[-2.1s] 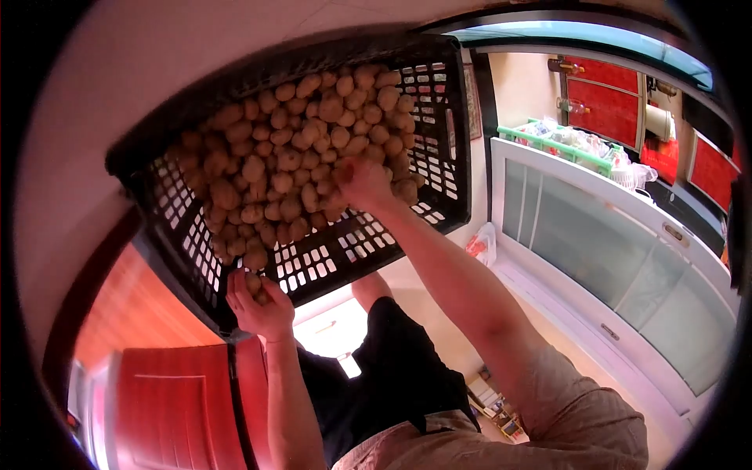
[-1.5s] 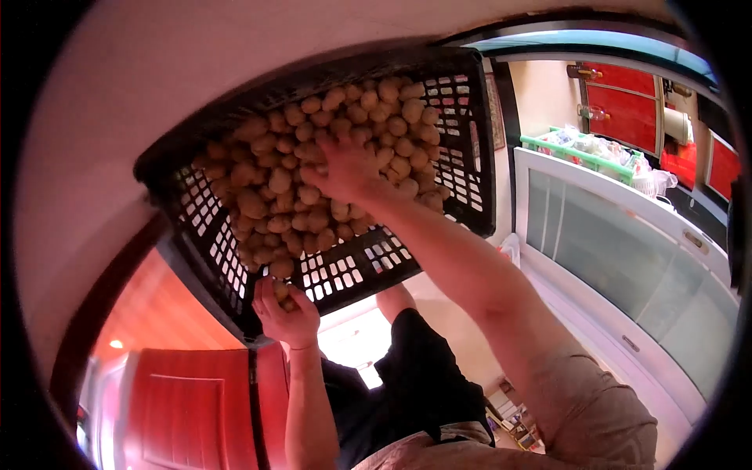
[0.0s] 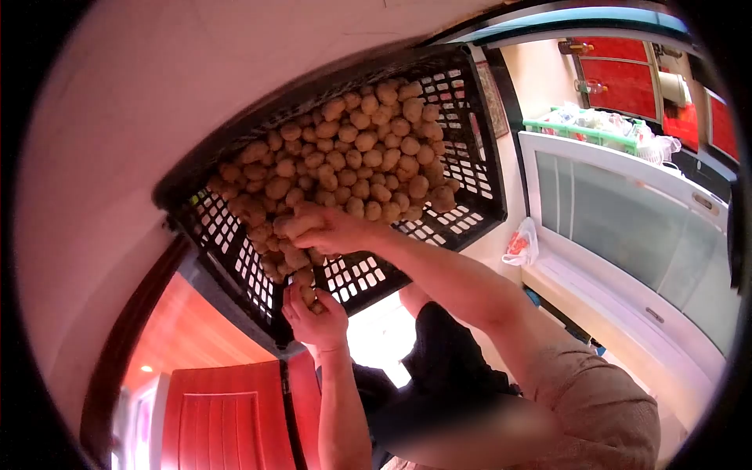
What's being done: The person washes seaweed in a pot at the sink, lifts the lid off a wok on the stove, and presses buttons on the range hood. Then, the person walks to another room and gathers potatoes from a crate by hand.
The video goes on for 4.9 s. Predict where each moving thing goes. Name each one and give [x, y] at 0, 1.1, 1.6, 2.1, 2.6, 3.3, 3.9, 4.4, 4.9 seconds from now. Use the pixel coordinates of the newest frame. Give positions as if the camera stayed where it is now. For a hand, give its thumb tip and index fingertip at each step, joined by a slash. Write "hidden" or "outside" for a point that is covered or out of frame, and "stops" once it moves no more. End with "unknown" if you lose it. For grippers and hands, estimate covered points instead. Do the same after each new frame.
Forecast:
large handful of potatoes: [308, 294] [381, 285] [373, 239] [396, 259] [408, 236] [413, 232] [397, 250] [413, 233] [411, 248]
left hand: [316, 291]/[296, 281] [411, 278]/[377, 249] [259, 202]/[254, 191] [281, 203]/[269, 190] [298, 198]/[285, 177] [378, 284]/[347, 253] [293, 262]/[284, 239] [259, 209]/[237, 205] [337, 196]/[325, 188]
right hand: [300, 246]/[295, 238] [367, 247]/[341, 250] [395, 216]/[355, 232] [420, 242]/[371, 254] [438, 222]/[390, 216] [447, 209]/[414, 206] [433, 212]/[396, 223] [452, 206]/[409, 205] [443, 219]/[396, 230]

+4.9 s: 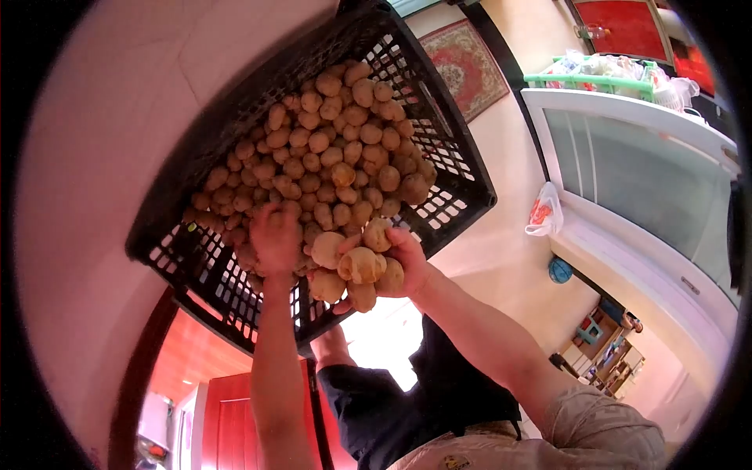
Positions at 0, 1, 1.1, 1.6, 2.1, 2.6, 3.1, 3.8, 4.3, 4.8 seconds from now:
large handful of potatoes: [357, 266] [368, 257] [366, 256] [365, 255] [356, 257] [359, 249] [367, 250] [376, 250] stops
left hand: [293, 210]/[283, 203] [296, 146]/[279, 141] [301, 141]/[288, 132] [289, 176]/[287, 166] [303, 136]/[287, 124] [318, 179]/[308, 157] [309, 133]/[312, 108] [331, 107]/[320, 95] [290, 194]/[287, 161] [312, 159]/[301, 135]
right hand: [395, 224]/[338, 247] [407, 218]/[347, 238] [407, 218]/[346, 239] [407, 220]/[349, 240] [397, 219]/[337, 242] [396, 213]/[339, 235] [403, 212]/[340, 238] [411, 217]/[347, 236] stops

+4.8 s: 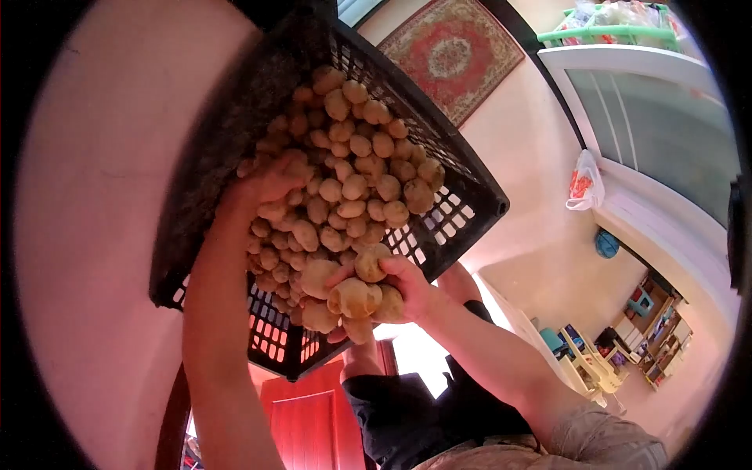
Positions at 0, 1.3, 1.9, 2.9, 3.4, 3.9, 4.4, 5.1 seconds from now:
large handful of potatoes: [351, 294] [353, 289] [355, 294] [352, 300] [349, 299] [345, 299] [349, 294] [321, 294]
small handful of potatoes: hidden hidden hidden [275, 198] [286, 193] [289, 220] [256, 282] [318, 364]
left hand: [303, 185]/[292, 158] [252, 239]/[250, 226] [298, 199]/[292, 180] [305, 178]/[294, 176] [311, 201]/[295, 182] [299, 217]/[295, 197] [212, 272]/[243, 236] [355, 371]/[314, 357]
right hand: [387, 255]/[328, 282] [381, 251]/[322, 281] [381, 261]/[326, 288] [370, 270]/[324, 294] [367, 268]/[321, 293] [362, 273]/[321, 293] [377, 262]/[323, 286] [364, 251]/[306, 268]

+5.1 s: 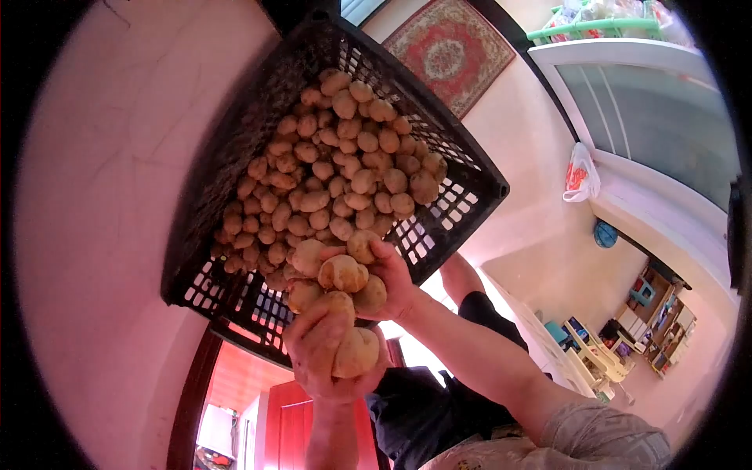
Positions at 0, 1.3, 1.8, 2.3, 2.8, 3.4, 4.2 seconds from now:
large handful of potatoes: [340, 275] [378, 302] [398, 296] [404, 281] [401, 277] [393, 295] [394, 298]
small handful of potatoes: [342, 336] hidden hidden hidden hidden [302, 265] [296, 203]
left hand: [377, 343]/[339, 328] [293, 184]/[291, 183] [271, 198]/[269, 191] [271, 199]/[271, 191] [294, 183]/[288, 176] [302, 255]/[294, 234] [310, 192]/[284, 180]
right hand: [379, 232]/[324, 250] [415, 249]/[358, 278] [436, 240]/[374, 276] [439, 234]/[381, 266] [441, 229]/[378, 260] [442, 241]/[379, 275] [447, 243]/[384, 274]

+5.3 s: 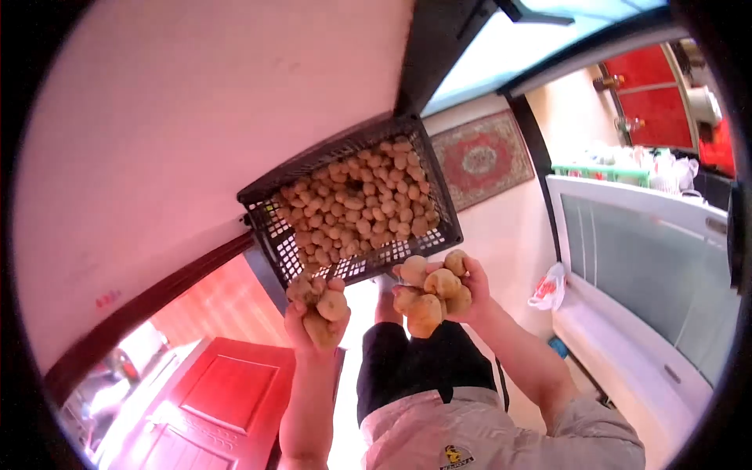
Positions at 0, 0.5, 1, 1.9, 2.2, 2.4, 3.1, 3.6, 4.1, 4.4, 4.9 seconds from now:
large handful of potatoes: [431, 290] [436, 301] [507, 351] [564, 428] [576, 440] [573, 435] [552, 449] [587, 398] [601, 325] [585, 277] [525, 230]
small handful of potatoes: [317, 308] [344, 402] [474, 458] [546, 443] [554, 438] [541, 435] [529, 451] [563, 438] [527, 396] [430, 296] [369, 189]
left hand: [292, 302]/[305, 278] [326, 406]/[331, 395] [463, 467]/[462, 448] [542, 448]/[536, 442] [546, 445]/[542, 440] [535, 441]/[532, 440] [518, 456]/[522, 452] [542, 451]/[556, 439] [506, 400]/[515, 388] [414, 269]/[423, 278] [384, 186]/[371, 183]
right hand: [466, 254]/[435, 261] [470, 239]/[427, 267] [520, 312]/[478, 347] [572, 420]/[554, 439] [574, 438]/[563, 450] [573, 433]/[561, 446] [554, 445]/[539, 454] [595, 377]/[572, 401] [616, 285]/[594, 309] [604, 242]/[577, 250] [550, 194]/[525, 205]

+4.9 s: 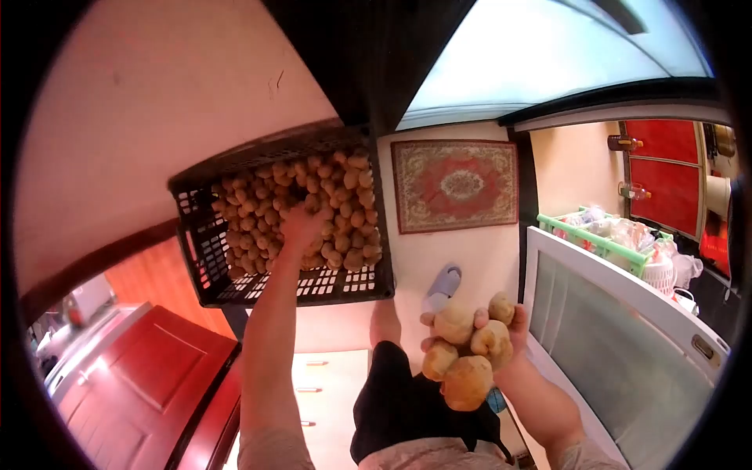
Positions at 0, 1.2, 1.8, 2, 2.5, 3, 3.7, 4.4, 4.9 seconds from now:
large handful of potatoes: [468, 351] [452, 324] [453, 312] [451, 314] [456, 307] [454, 309] [453, 316] [454, 313] [448, 309]
small handful of potatoes: [308, 211] [266, 207] [311, 175] [310, 178] [306, 192] [333, 187] [331, 188] [350, 179] [350, 178]
left hand: [325, 212]/[313, 203] [305, 201]/[295, 185] [339, 171]/[328, 156] [336, 171]/[323, 157] [327, 173]/[312, 160] [359, 167]/[345, 159] [321, 168]/[330, 168] [354, 155]/[355, 153] [349, 155]/[352, 153]
right hand: [522, 306]/[479, 322] [496, 294]/[463, 300] [496, 286]/[462, 290] [495, 285]/[459, 288] [502, 277]/[465, 285] [499, 277]/[463, 286] [494, 283]/[459, 293] [496, 281]/[463, 289] [490, 278]/[457, 285]

